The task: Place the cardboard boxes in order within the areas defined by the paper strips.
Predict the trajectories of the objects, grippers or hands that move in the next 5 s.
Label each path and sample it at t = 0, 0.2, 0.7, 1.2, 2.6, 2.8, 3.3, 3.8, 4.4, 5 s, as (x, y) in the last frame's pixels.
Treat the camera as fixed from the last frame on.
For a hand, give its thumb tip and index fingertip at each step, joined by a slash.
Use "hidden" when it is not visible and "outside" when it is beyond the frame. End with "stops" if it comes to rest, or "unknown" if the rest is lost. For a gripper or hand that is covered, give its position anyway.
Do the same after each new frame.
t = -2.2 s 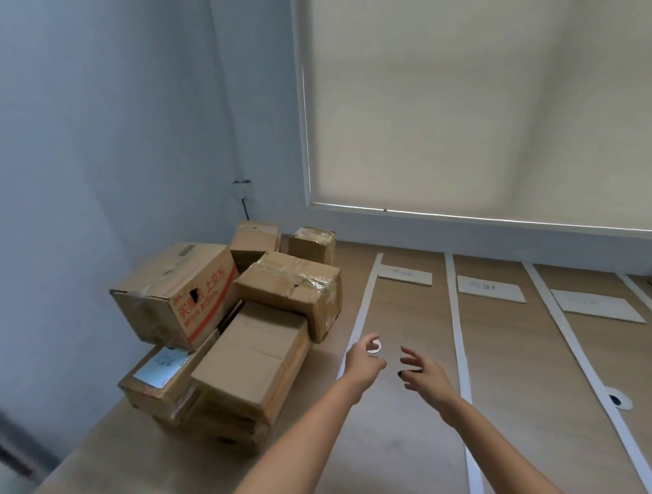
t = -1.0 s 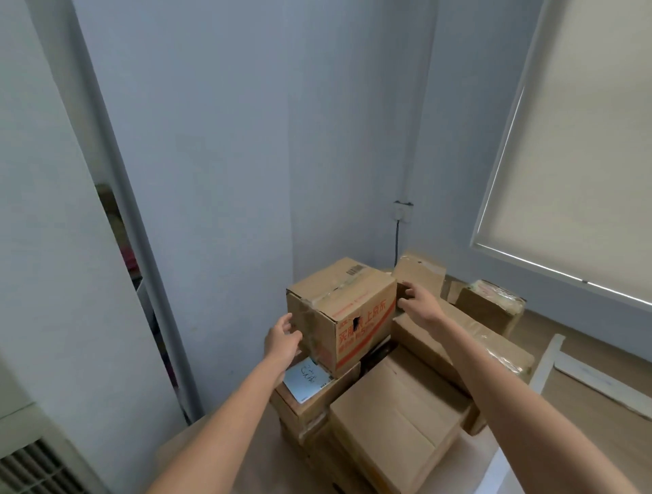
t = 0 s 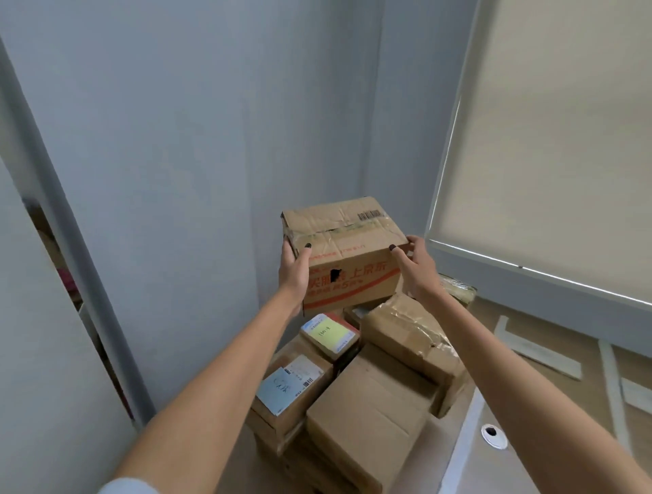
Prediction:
cardboard box with red print: (344, 255) (429, 263) outside outside outside hidden outside outside outside outside
left hand: (306, 245)/(296, 230) (386, 247)/(369, 233) outside/(651, 351) outside outside unknown
right hand: (392, 246)/(399, 239) (499, 263)/(504, 250) outside outside unknown

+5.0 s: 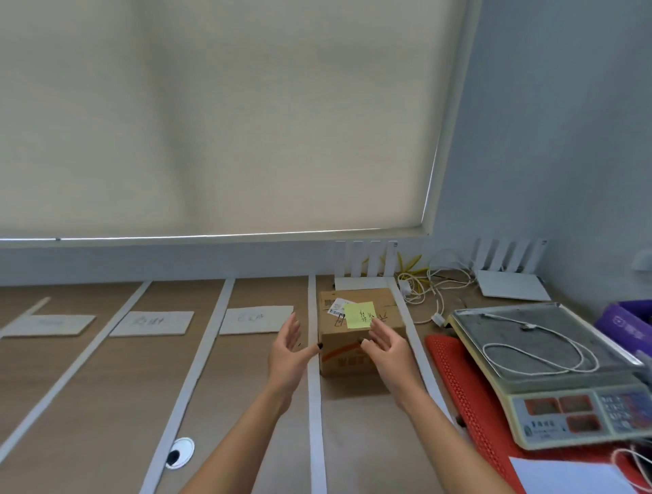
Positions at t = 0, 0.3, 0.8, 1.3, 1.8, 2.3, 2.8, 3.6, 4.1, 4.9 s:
left hand: (322, 345)/(296, 312) (208, 436)/(194, 370) outside outside outside outside outside outside outside outside
right hand: (361, 344)/(374, 318) (257, 418)/(279, 365) outside outside outside outside outside outside outside outside

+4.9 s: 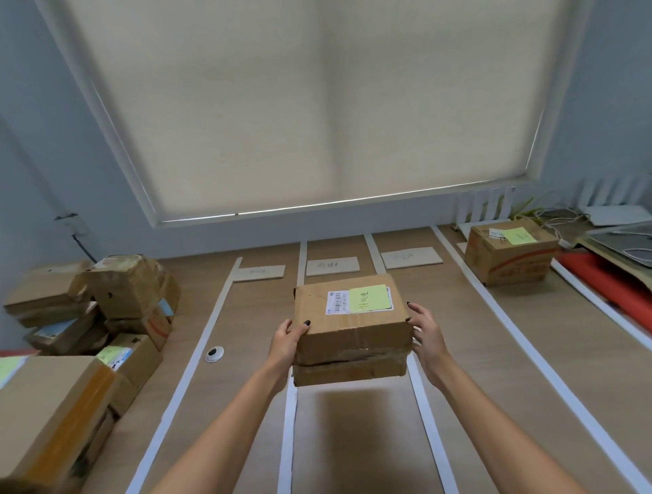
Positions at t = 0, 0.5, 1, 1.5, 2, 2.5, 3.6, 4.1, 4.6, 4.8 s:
wide cardboard box with clear tape: (350, 328) (365, 349) (319, 342) (236, 341) (236, 327) (251, 286) stops
left hand: (306, 322)/(297, 321) (317, 373)/(319, 352) (276, 365)/(277, 346) (190, 351)/(190, 335) (193, 333)/(195, 324) (214, 288)/(216, 282) (125, 257)/(126, 242) (56, 276)/(56, 264) (90, 282)/(81, 268) (99, 283)/(92, 270)
right hand: (408, 319)/(403, 305) (432, 374)/(421, 338) (375, 366)/(367, 331) (262, 344)/(265, 326) (255, 327)/(264, 316) (270, 283)/(277, 277) (169, 262)/(183, 244) (122, 273)/(138, 254) (118, 278)/(139, 260) (118, 282)/(130, 267)

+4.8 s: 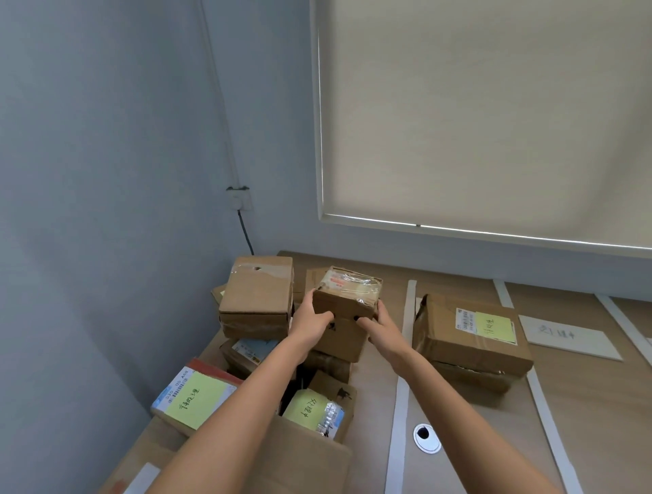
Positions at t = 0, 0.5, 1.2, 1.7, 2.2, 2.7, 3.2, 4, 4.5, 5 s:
small taped cardboard box: (344, 313) (409, 312) (560, 391) (601, 477) outside outside outside outside outside outside
left hand: (329, 311)/(314, 286) (371, 291)/(370, 300) (595, 479)/(576, 401) outside/(611, 471) outside outside outside outside outside outside
right hand: (357, 318)/(364, 294) (479, 298)/(463, 310) outside outside outside outside outside outside outside outside

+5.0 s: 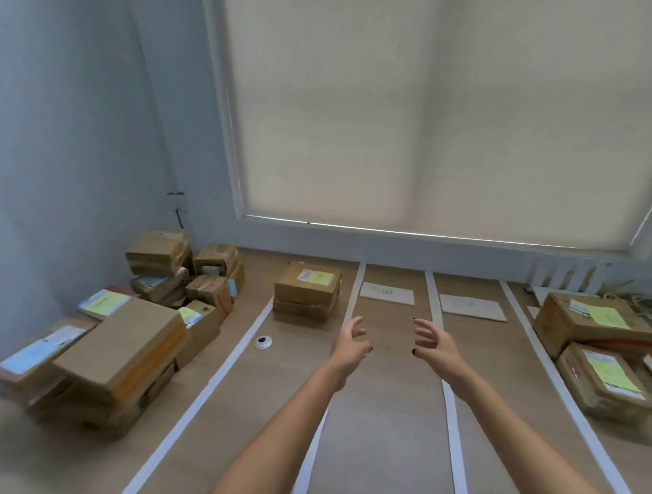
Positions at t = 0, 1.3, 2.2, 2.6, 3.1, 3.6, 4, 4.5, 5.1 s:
long cardboard box with orange tape: (124, 348) (70, 334) (120, 300) (150, 290) (174, 292) (209, 290) (269, 326) (534, 402) outside
left hand: (366, 347)/(361, 318) (97, 329)/(103, 309) (158, 291)/(174, 292) (176, 278)/(194, 290) (195, 292)/(192, 288) (207, 314)/(221, 290) (271, 332)/(280, 316) (482, 404)/(476, 381) outside
right hand: (416, 351)/(412, 322) (144, 334)/(162, 321) (221, 291)/(211, 296) (245, 289)/(228, 292) (241, 311)/(256, 300) (258, 332)/(273, 302) (315, 352)/(316, 327) (564, 423)/(559, 392) outside

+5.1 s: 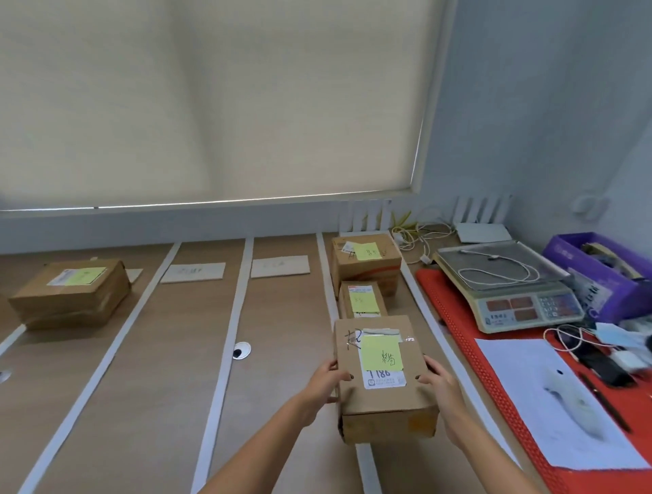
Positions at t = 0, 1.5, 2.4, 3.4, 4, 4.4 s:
long cardboard box with orange tape: (384, 378) (402, 351) (388, 361) hidden hidden hidden
left hand: (348, 376)/(347, 361) (371, 356)/(372, 343) (296, 332)/(290, 308) outside/(2, 325) outside outside
right hand: (418, 378)/(418, 353) (421, 354)/(411, 343) (346, 333)/(349, 307) (3, 363)/(25, 327) outside outside

